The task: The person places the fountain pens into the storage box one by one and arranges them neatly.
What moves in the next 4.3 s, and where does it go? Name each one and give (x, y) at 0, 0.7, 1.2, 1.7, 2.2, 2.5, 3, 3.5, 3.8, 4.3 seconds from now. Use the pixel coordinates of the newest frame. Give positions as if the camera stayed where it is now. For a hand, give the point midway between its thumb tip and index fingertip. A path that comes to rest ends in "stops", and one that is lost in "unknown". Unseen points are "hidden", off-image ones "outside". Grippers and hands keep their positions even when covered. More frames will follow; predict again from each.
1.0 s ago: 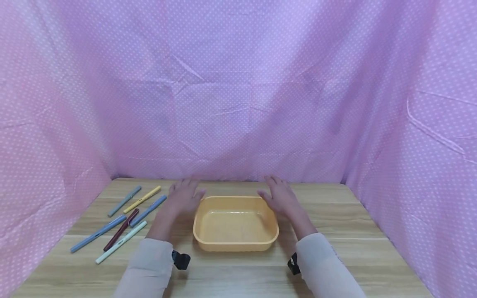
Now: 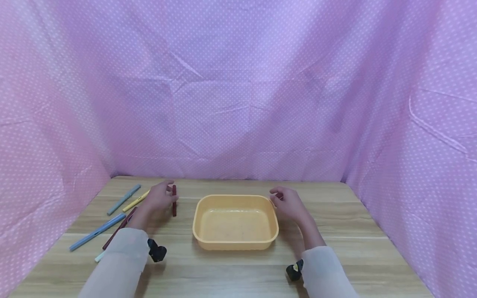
dark red fountain pen: (174, 200) (175, 200) (176, 199) (178, 199) (179, 197) (179, 197) (181, 193) (183, 187) (185, 184) (188, 182)
left hand: (171, 190) (170, 197) (173, 200) (177, 201) (177, 199) (177, 197) (177, 192) (180, 186) (181, 184) (185, 181)

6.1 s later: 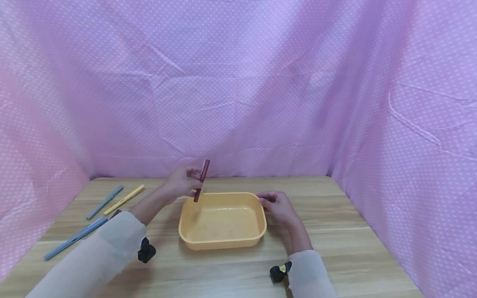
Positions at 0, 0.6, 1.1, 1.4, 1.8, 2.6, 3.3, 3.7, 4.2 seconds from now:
dark red fountain pen: (201, 181) (217, 189) (229, 202) (230, 207) (234, 211) (242, 218) (244, 219) (246, 219) (248, 221)
left hand: (199, 180) (214, 189) (227, 202) (229, 207) (233, 213) (241, 221) (244, 223) stops

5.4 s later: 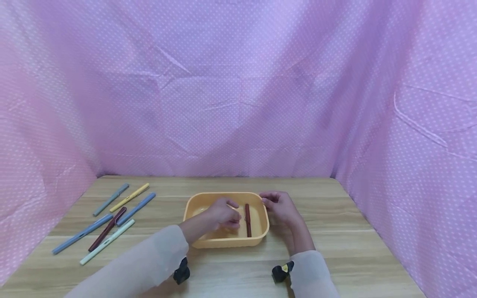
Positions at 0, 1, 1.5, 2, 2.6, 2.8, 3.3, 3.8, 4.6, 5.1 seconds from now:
left hand: (238, 216) (215, 204) (204, 200) (183, 202) (163, 202) (156, 202) (138, 207) (120, 217) (115, 232) (118, 237)

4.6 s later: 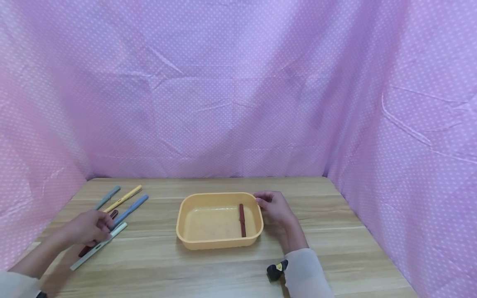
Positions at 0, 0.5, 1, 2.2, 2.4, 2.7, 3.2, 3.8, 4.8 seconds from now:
pale mint green fountain pen: (99, 245) (103, 247) (108, 238) (130, 217) (133, 213) (140, 208) (154, 201) (170, 192) (190, 185)
left hand: (106, 235) (109, 240) (113, 232) (135, 211) (138, 207) (144, 202) (156, 194) (171, 186) (189, 180)

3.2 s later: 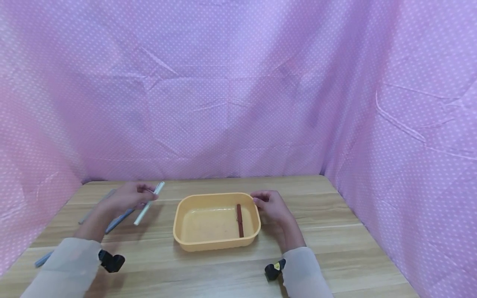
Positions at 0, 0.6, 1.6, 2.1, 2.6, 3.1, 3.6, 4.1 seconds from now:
pale mint green fountain pen: (150, 203) (166, 193) (186, 186) (194, 190) (202, 191) (209, 195) (217, 203) (222, 214)
left hand: (152, 196) (167, 187) (185, 181) (192, 183) (200, 185) (206, 189) (215, 196) (221, 209)

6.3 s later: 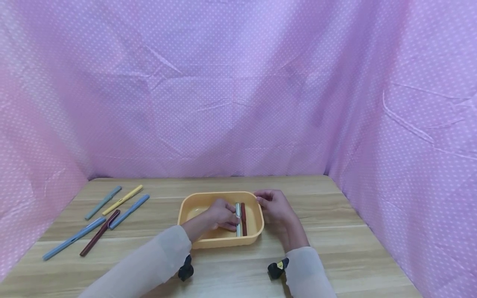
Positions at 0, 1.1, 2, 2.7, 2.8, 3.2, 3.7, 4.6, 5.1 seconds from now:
left hand: (237, 220) (238, 221) (227, 210) (196, 198) (191, 198) (173, 201) (151, 202) (124, 206) (124, 208)

